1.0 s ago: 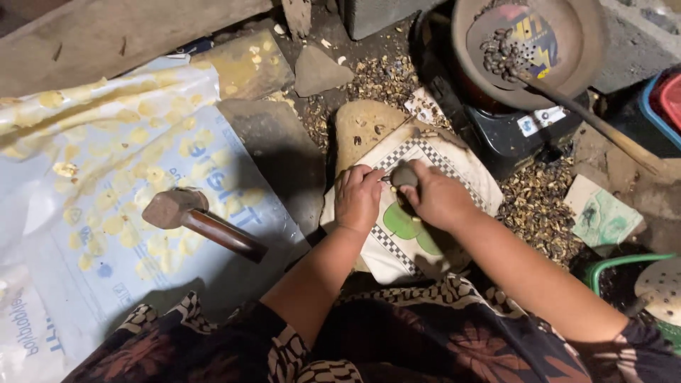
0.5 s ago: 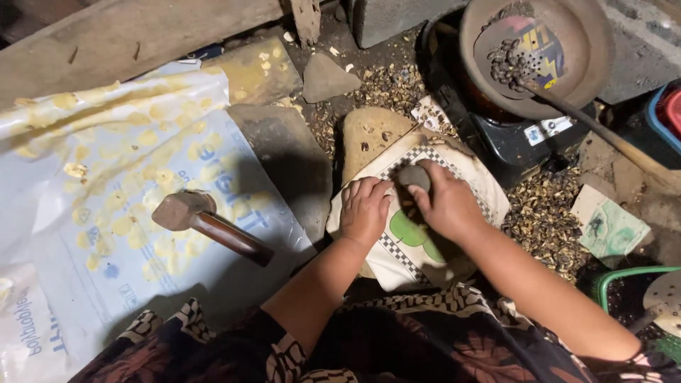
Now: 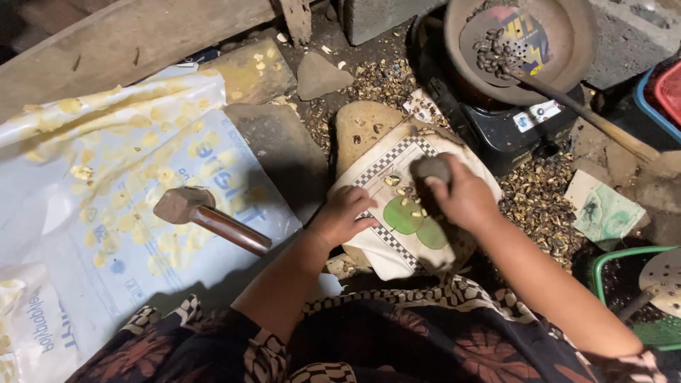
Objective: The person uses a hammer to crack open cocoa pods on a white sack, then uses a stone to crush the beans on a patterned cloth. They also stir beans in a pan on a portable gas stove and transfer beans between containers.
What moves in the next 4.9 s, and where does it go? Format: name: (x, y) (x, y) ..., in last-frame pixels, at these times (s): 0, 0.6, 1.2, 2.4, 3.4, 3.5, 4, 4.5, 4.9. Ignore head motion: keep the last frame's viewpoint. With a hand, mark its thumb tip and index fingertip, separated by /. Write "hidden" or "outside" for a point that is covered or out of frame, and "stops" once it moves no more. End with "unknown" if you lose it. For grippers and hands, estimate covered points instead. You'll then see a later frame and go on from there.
round grey stone: (432, 170) (448, 204) (454, 200) (474, 203) stops
handful of pale shelled beans: (408, 200) (408, 200) (408, 200) (408, 200) (408, 200) (408, 200) (408, 200) (399, 199) (393, 198)
left hand: (375, 222)/(376, 205) (394, 241)/(380, 239) (365, 280)/(358, 274) (396, 191)/(396, 187) (394, 191)/(392, 188) (382, 178)/(383, 187) (386, 177)/(391, 180) (407, 192)/(409, 209) (398, 189)/(403, 194)
right hand: (429, 186)/(437, 160) (436, 229)/(438, 198) (441, 222)/(447, 192) (447, 212)/(439, 207) (434, 222)/(431, 217) (421, 210)/(421, 205) (433, 198)/(432, 194) (430, 221)/(425, 212) (424, 217)/(421, 211)

